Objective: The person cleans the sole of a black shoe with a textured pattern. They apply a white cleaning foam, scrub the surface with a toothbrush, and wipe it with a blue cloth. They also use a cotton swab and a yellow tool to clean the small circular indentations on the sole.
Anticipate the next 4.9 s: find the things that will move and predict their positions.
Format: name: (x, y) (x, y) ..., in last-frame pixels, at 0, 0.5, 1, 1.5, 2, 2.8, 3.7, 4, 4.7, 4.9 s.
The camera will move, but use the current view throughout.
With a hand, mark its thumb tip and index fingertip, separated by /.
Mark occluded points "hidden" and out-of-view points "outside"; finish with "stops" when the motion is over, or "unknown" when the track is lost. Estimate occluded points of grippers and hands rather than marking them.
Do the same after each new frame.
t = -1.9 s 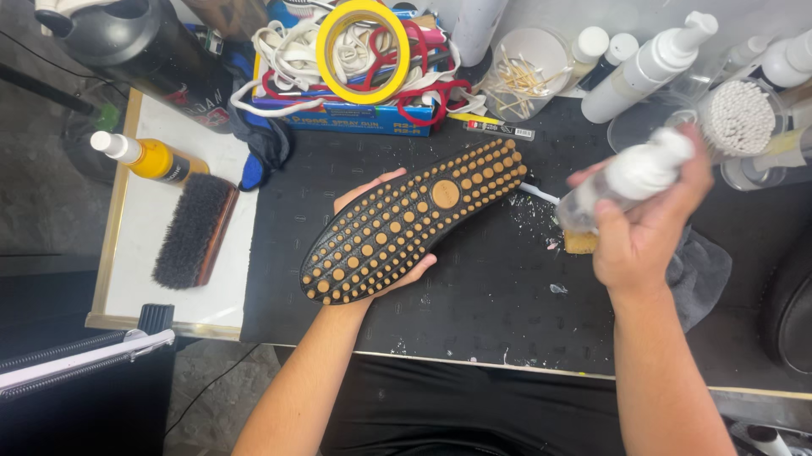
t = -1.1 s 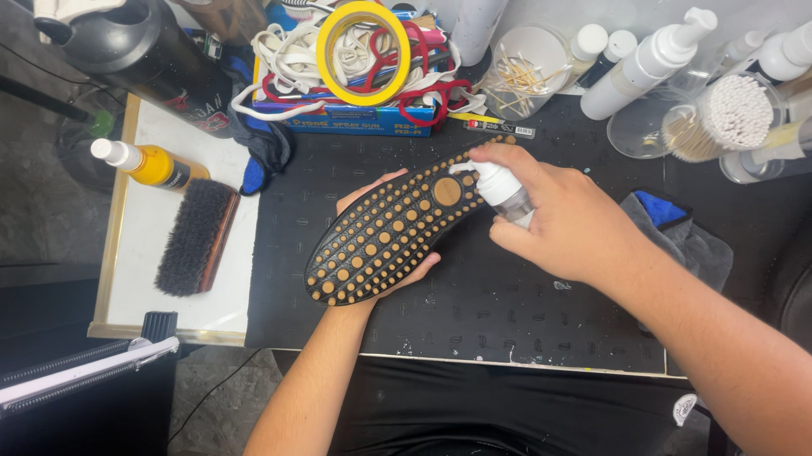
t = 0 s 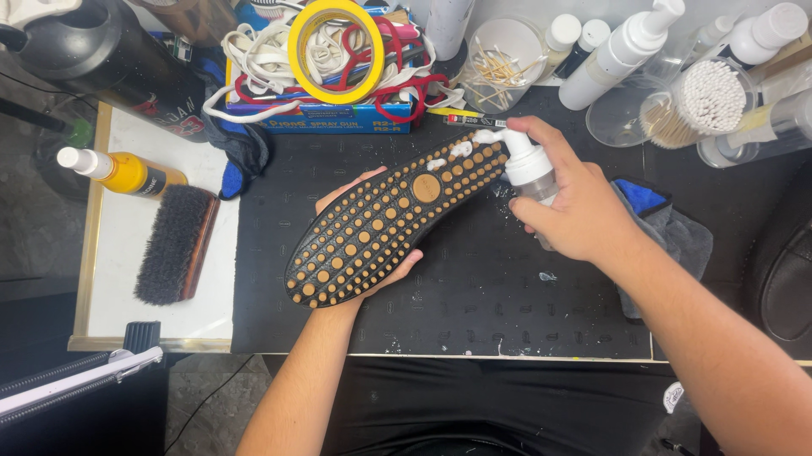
black shoe with tan studded sole: (387, 222) (386, 219) (387, 219) (390, 219) (389, 221) (399, 233) (402, 231) (396, 226) (387, 216) (382, 214)
small clear foam bottle with white pump: (534, 177) (522, 200) (488, 228) (517, 211) (514, 209) (489, 212) (529, 184) (542, 181) (609, 148) (607, 151)
left hand: (425, 253)/(385, 180) (423, 251)/(378, 179) (427, 248)/(388, 178) (429, 250)/(389, 174) (428, 254)/(390, 177) (380, 206)/(399, 180) (370, 198)/(398, 173) (429, 254)/(399, 174) (423, 253)/(382, 192) (418, 254)/(387, 200)
right hand: (520, 209)/(514, 123) (502, 222)/(512, 152) (474, 257)/(477, 171) (502, 241)/(505, 161) (498, 239)/(503, 146) (477, 244)/(459, 149) (509, 214)/(503, 132) (521, 214)/(550, 104) (575, 165)/(642, 97) (571, 180)/(631, 96)

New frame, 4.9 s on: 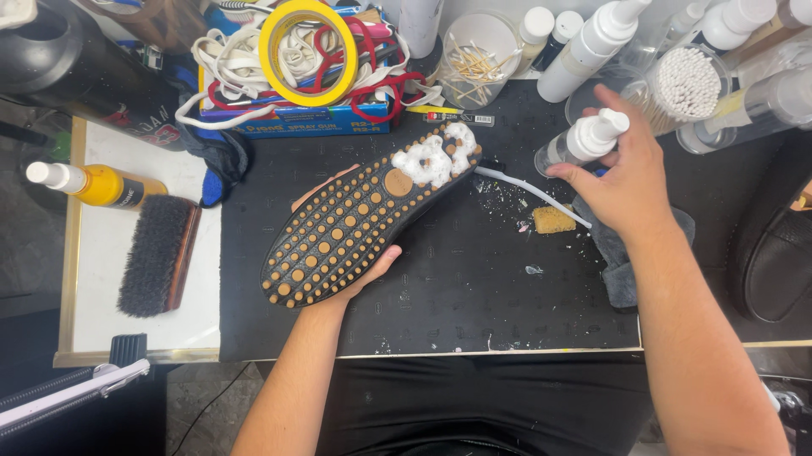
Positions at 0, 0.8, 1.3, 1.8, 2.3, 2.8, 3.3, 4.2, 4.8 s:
black shoe with tan studded sole: (363, 217) (364, 217) (365, 217) (370, 221) (373, 220) (374, 220) (383, 219) (384, 225) (384, 231)
pale blue toothbrush: (535, 193) (528, 190) (512, 185) (485, 207) (488, 202) (499, 201) (493, 184) (502, 178) (491, 187)
left hand: (401, 254)/(367, 203) (399, 253)/(337, 193) (399, 252)/(338, 190) (406, 251)/(365, 181) (410, 247)/(357, 180) (408, 248)/(370, 177) (403, 247)/(355, 190) (363, 219)/(349, 193) (365, 228)/(350, 201)
right hand: (548, 173)/(601, 87) (536, 199)/(545, 195) (517, 204)/(517, 183) (493, 227)/(491, 212) (485, 225)/(483, 210) (506, 214)/(506, 200) (500, 195)/(498, 178) (499, 205)/(496, 187) (487, 217)/(486, 202)

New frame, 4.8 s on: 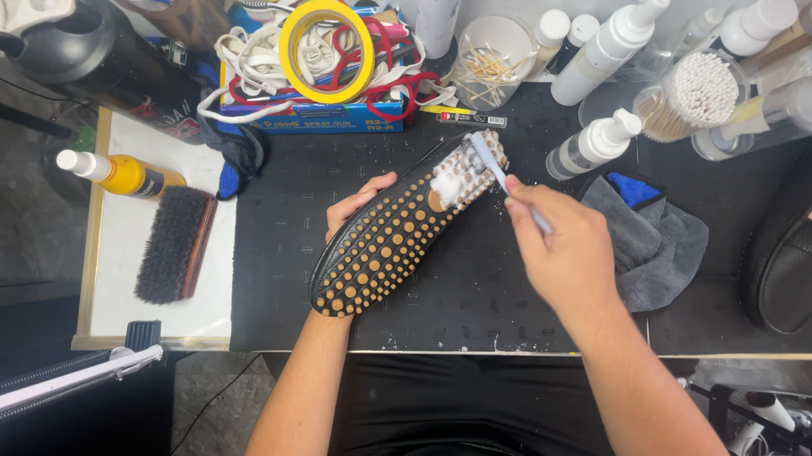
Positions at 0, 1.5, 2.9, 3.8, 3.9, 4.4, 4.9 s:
pale blue toothbrush: (510, 186) (489, 213) (494, 220) (485, 217) (486, 213) (465, 232) (468, 236)
left hand: (383, 223)/(369, 195) (403, 237)/(382, 197) (424, 245)/(371, 186) (390, 219)/(371, 185) (391, 225)/(374, 194) (403, 239)/(379, 201) (393, 232)/(377, 197)
right hand: (506, 215)/(505, 200) (498, 241)/(494, 217) (490, 229)/(494, 229) (489, 235)/(492, 236) (486, 226)/(489, 221) (470, 236)/(475, 229) (473, 239)/(475, 227)

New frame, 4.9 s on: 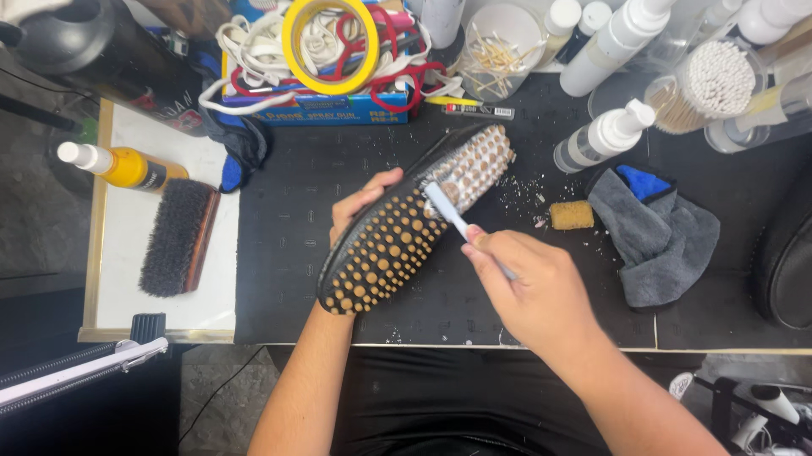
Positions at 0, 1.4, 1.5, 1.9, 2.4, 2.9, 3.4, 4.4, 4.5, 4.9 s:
black shoe with tan studded sole: (406, 222) (392, 219) (386, 213) (393, 209) (390, 213) (397, 214) (402, 224) (395, 212) stops
pale blue toothbrush: (469, 234) (516, 178) (493, 203) (484, 210) (451, 242) (450, 228) (468, 214) (501, 209) (523, 191) (501, 205)
left hand: (393, 230)/(376, 194) (409, 244)/(359, 183) (416, 243)/(356, 186) (422, 242)/(360, 181) (418, 242)/(369, 178) (387, 213)/(366, 179) (385, 224)/(369, 192) (425, 245)/(384, 177) (427, 242)/(382, 179) (427, 237)/(370, 173)
right hand: (475, 238)/(476, 225) (510, 194)/(515, 189) (498, 209)/(504, 204) (476, 237)/(479, 229) (461, 252)/(462, 242) (458, 238)/(463, 232) (475, 239)/(479, 235) (496, 222)/(498, 217) (512, 207)/(516, 207) (506, 211)/(512, 208)

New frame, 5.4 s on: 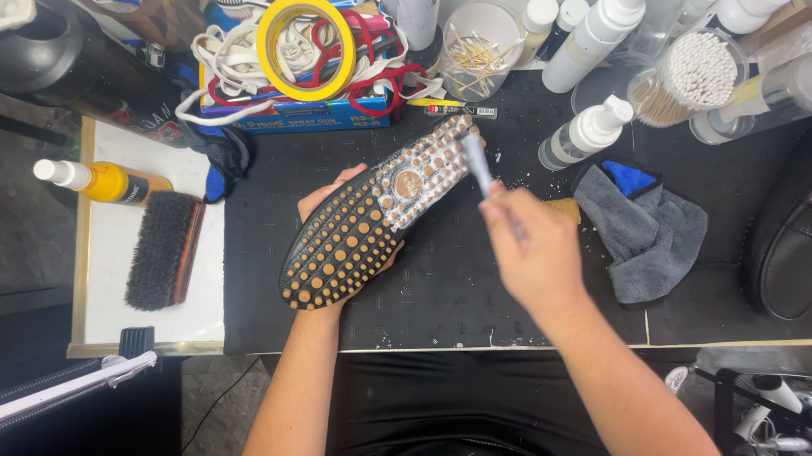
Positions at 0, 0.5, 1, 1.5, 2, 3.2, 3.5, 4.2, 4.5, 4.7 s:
black shoe with tan studded sole: (376, 214) (390, 226) (397, 228) (389, 226) (392, 221) (387, 233) (390, 233) (384, 232) (385, 228) (384, 224)
pale blue toothbrush: (490, 191) (511, 171) (500, 193) (455, 228) (439, 234) (467, 219) (481, 199) (447, 229) (470, 210) (489, 187)
left hand: (403, 251)/(343, 191) (379, 237)/(358, 204) (389, 236)/(362, 199) (349, 204)/(375, 183) (390, 235)/(361, 196) (382, 240)/(357, 202) (389, 246)/(360, 204) (369, 229)/(355, 201) stops
right hand: (493, 211)/(497, 202) (501, 197)/(504, 192) (492, 209)/(493, 204) (456, 236)/(465, 233) (453, 249)/(453, 228) (471, 241)/(471, 227) (478, 223)/(476, 212) (455, 242)/(456, 235) (475, 223)/(476, 219) (484, 217)/(485, 211)

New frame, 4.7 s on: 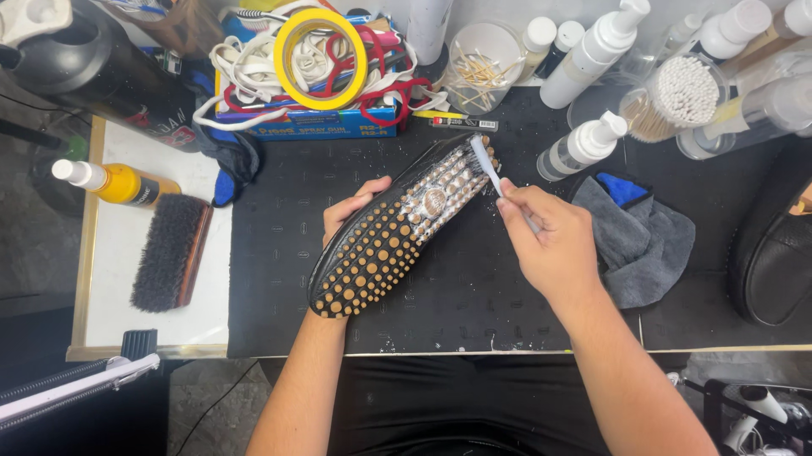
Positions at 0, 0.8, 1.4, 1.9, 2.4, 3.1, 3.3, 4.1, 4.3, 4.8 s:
black shoe with tan studded sole: (398, 227) (402, 226) (400, 228) (396, 229) (400, 230) (401, 228) (399, 228) (378, 209) (377, 208) (384, 212)
pale blue toothbrush: (502, 191) (482, 211) (473, 221) (457, 239) (471, 222) (517, 176) (496, 203) (515, 185) (494, 203) (443, 238)
left hand: (383, 229)/(366, 201) (388, 229)/(371, 199) (375, 217)/(369, 190) (362, 211)/(377, 196) (366, 209)/(388, 189) (389, 236)/(364, 202) (389, 233)/(368, 201) (395, 252)/(374, 218) (400, 245)/(348, 194) (413, 243)/(357, 178)
right hand: (498, 219)/(498, 214) (481, 225)/(482, 217) (486, 247)/(484, 240) (470, 250)/(468, 238) (488, 233)/(486, 224) (514, 205)/(514, 197) (515, 209)/(515, 199) (512, 202)/(512, 194) (496, 223)/(495, 212) (457, 249)/(455, 231)

